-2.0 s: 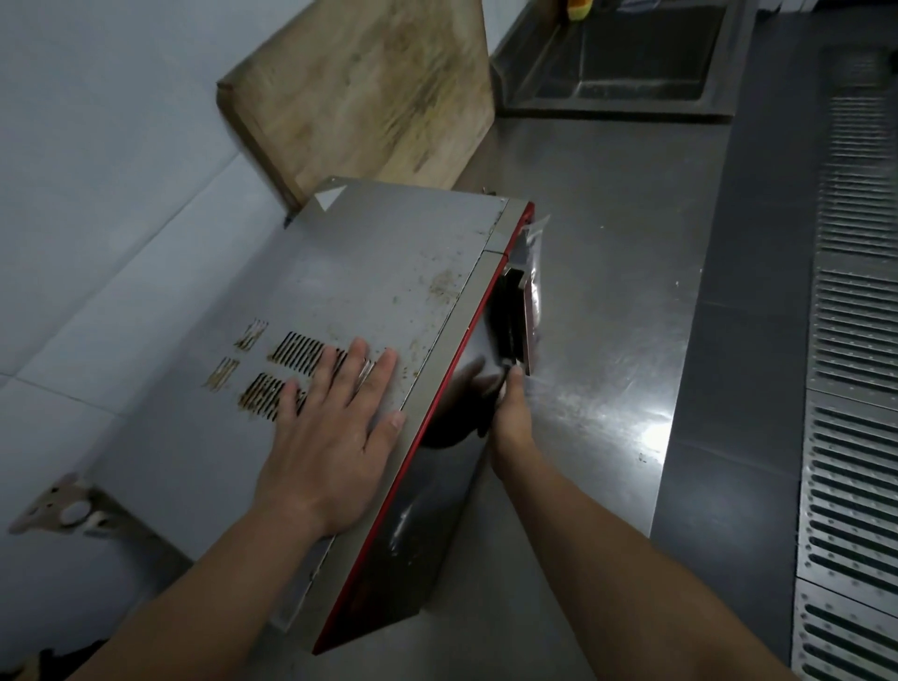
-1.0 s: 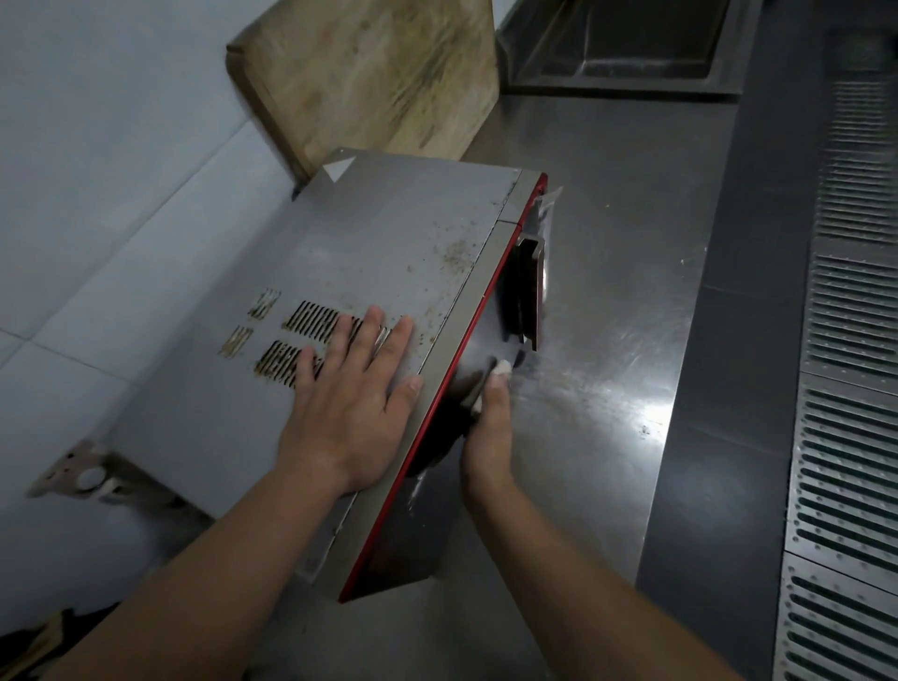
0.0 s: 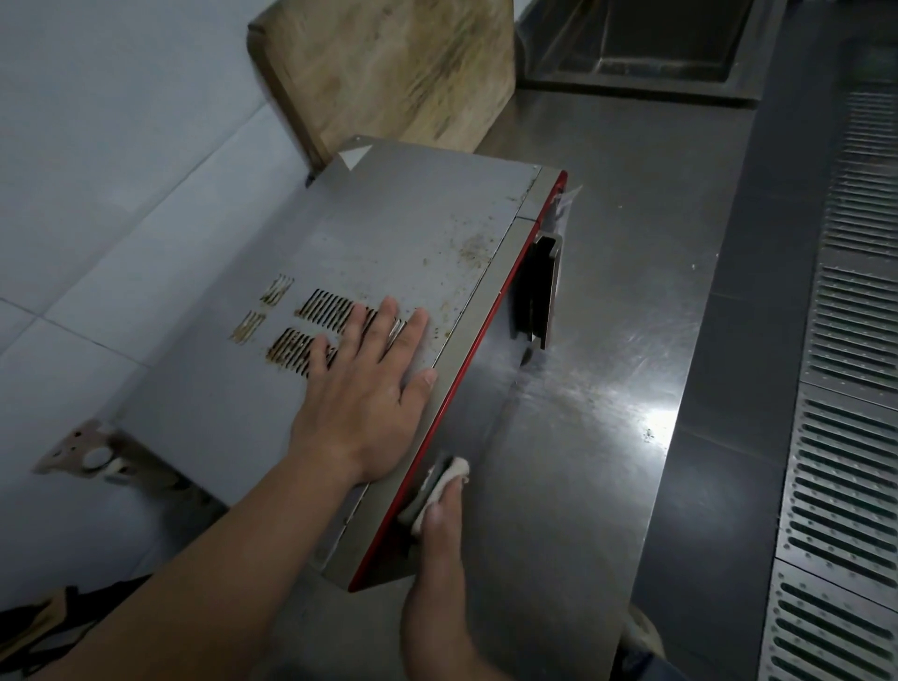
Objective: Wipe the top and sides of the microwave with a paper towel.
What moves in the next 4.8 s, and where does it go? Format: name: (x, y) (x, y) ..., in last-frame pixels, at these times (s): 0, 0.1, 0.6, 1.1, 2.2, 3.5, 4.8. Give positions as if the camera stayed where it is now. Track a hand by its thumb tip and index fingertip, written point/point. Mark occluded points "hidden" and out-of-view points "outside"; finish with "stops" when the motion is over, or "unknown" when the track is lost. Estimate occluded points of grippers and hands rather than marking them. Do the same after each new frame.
crumpled white paper towel: (442, 486) (429, 486) (501, 391) (420, 510) (428, 473) (408, 535) (423, 508)
right hand: (434, 477)/(444, 452) (396, 517)/(437, 464) (491, 390)/(482, 385) (363, 543)/(447, 475) (378, 524)/(439, 446) (341, 611)/(416, 531) (366, 619)/(418, 519)

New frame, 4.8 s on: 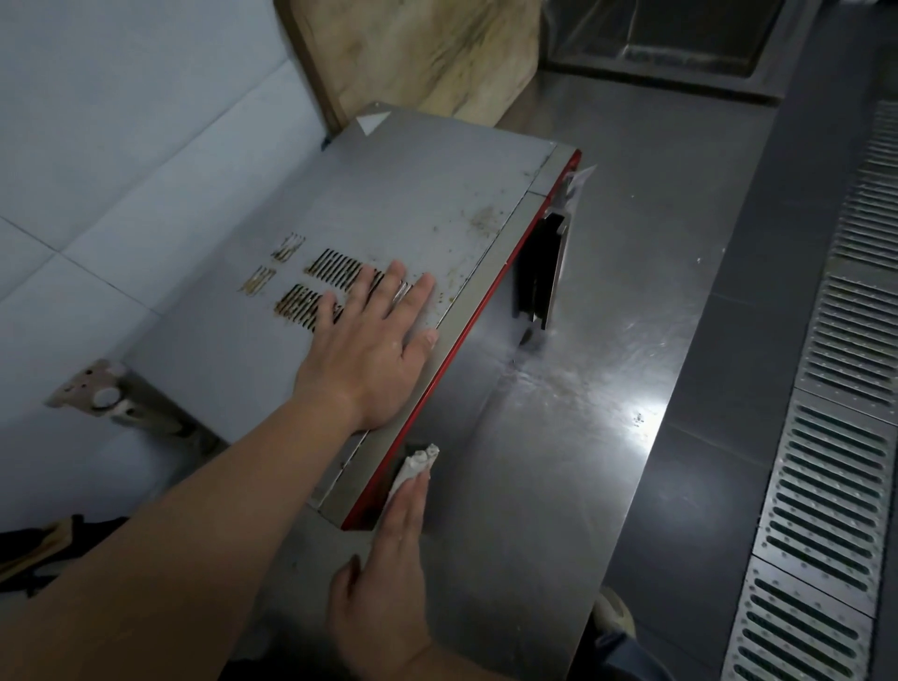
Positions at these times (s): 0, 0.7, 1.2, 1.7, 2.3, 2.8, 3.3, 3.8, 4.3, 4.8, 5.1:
crumpled white paper towel: (415, 466) (487, 362) (535, 264) (611, 341) (573, 206) (568, 225) (572, 189) (561, 262) (567, 223) (562, 258) (567, 222)
left hand: (426, 322)/(423, 268) (430, 322)/(428, 270) (429, 316)/(429, 265) (446, 225)/(436, 234) (534, 168)/(515, 137) (527, 167)/(513, 131) stops
right hand: (355, 565)/(410, 474) (448, 371)/(481, 353) (523, 288)/(534, 265) (619, 328)/(614, 329) (569, 216)/(571, 207) (558, 241)/(557, 236) (564, 197)/(563, 188) (553, 272)/(558, 264) (559, 234)/(563, 225) (553, 268)/(563, 257) (557, 234)/(566, 218)

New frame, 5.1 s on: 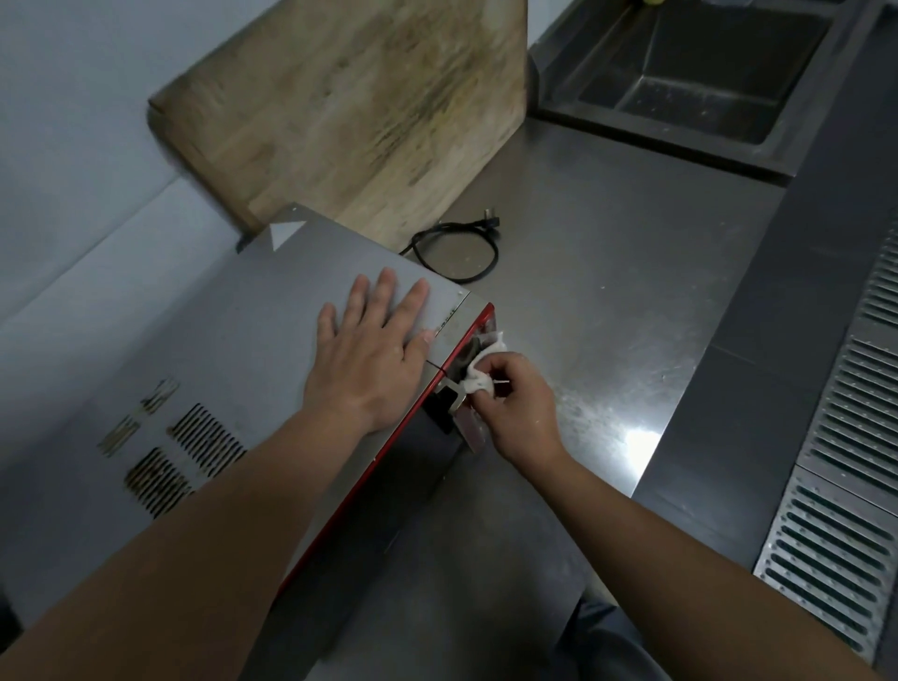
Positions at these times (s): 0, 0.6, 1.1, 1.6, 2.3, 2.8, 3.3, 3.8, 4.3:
crumpled white paper towel: (478, 375) (485, 400) (486, 359) (511, 401) (490, 432) (473, 464) (438, 506) (403, 549) (550, 359)
right hand: (468, 385)/(475, 375) (488, 406)/(488, 399) (480, 377)/(485, 365) (513, 429)/(509, 413) (464, 490)/(475, 435) (466, 478)/(467, 435) (485, 423)/(508, 381) (421, 606)/(414, 557) (577, 384)/(548, 365)

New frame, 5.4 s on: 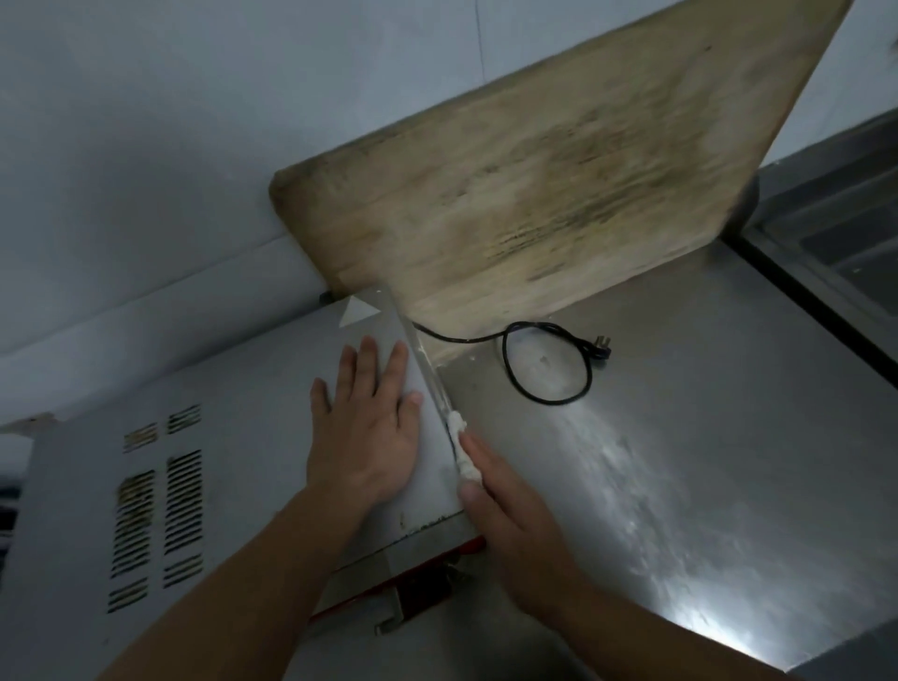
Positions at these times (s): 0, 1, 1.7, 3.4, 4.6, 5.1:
crumpled white paper towel: (462, 447) (481, 469) (401, 310) (484, 488) (475, 463) (429, 355)
right hand: (460, 480)/(457, 430) (483, 502)/(467, 474) (398, 325)/(398, 314) (490, 492)/(475, 467) (488, 454)/(472, 430) (428, 345)/(409, 353)

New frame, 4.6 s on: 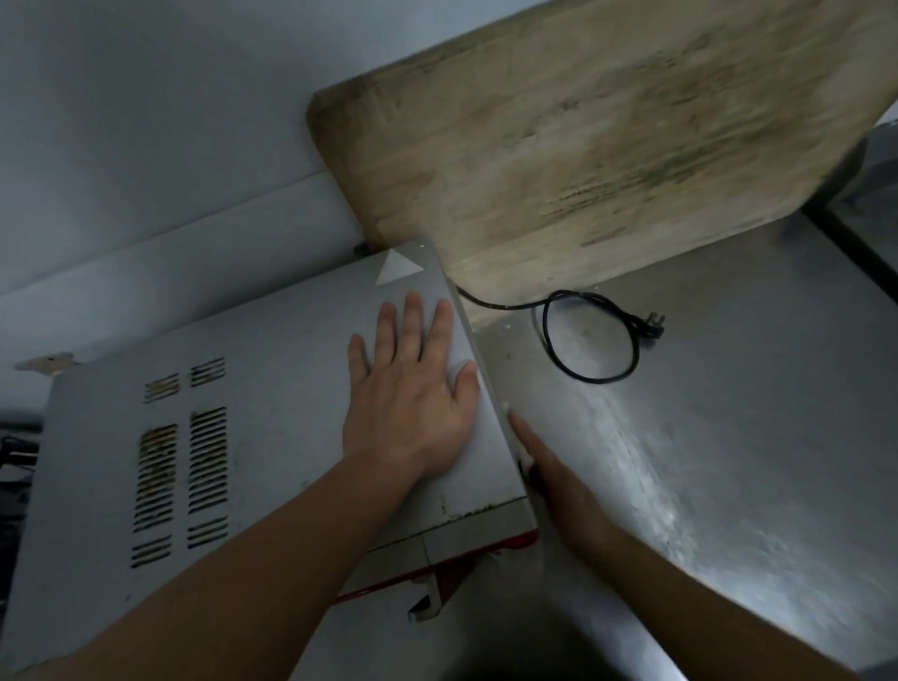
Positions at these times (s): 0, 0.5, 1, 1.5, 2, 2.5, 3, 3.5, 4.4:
crumpled white paper towel: (518, 442) (471, 320) (533, 486) (527, 470) (522, 454) (504, 408) (487, 366) (527, 474) (522, 460)
right hand: (534, 434)/(515, 406) (472, 309)/(448, 315) (536, 480)/(519, 456) (479, 307)/(451, 319) (522, 442)/(508, 441) (494, 386)/(479, 386) (482, 362)/(468, 362) (527, 476)/(511, 425) (523, 461)/(513, 429)

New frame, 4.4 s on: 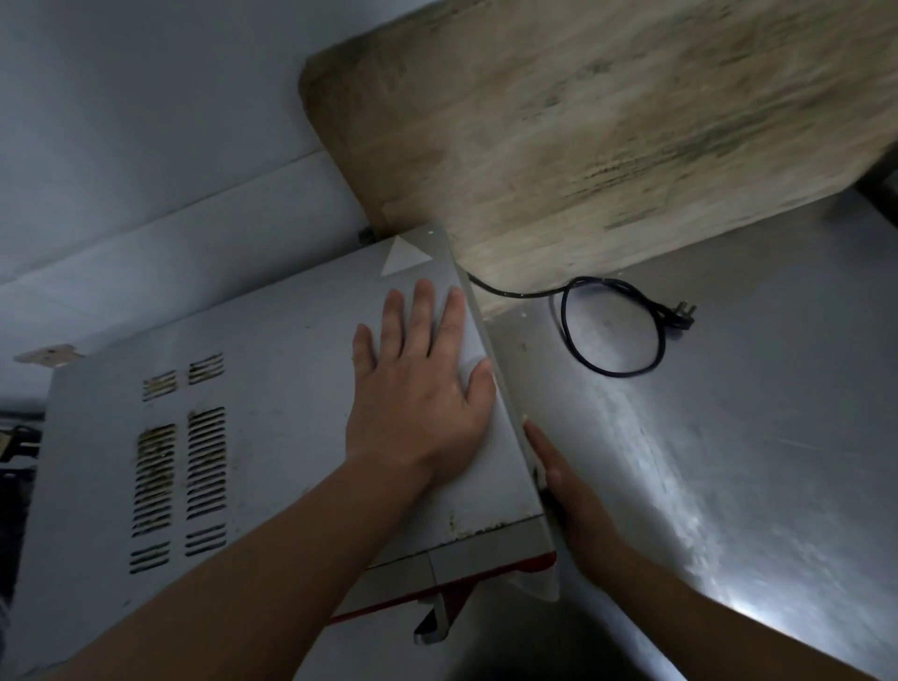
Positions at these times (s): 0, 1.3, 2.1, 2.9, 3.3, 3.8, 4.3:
crumpled white paper towel: (537, 463) (532, 453) (508, 379) (520, 407) (524, 419) (537, 456) (538, 464)
right hand: (538, 467)/(527, 430) (530, 439)/(516, 410) (517, 401)/(506, 376) (531, 442)/(520, 403) (530, 449)/(517, 417) (551, 501)/(536, 428) (539, 457)/(531, 441)

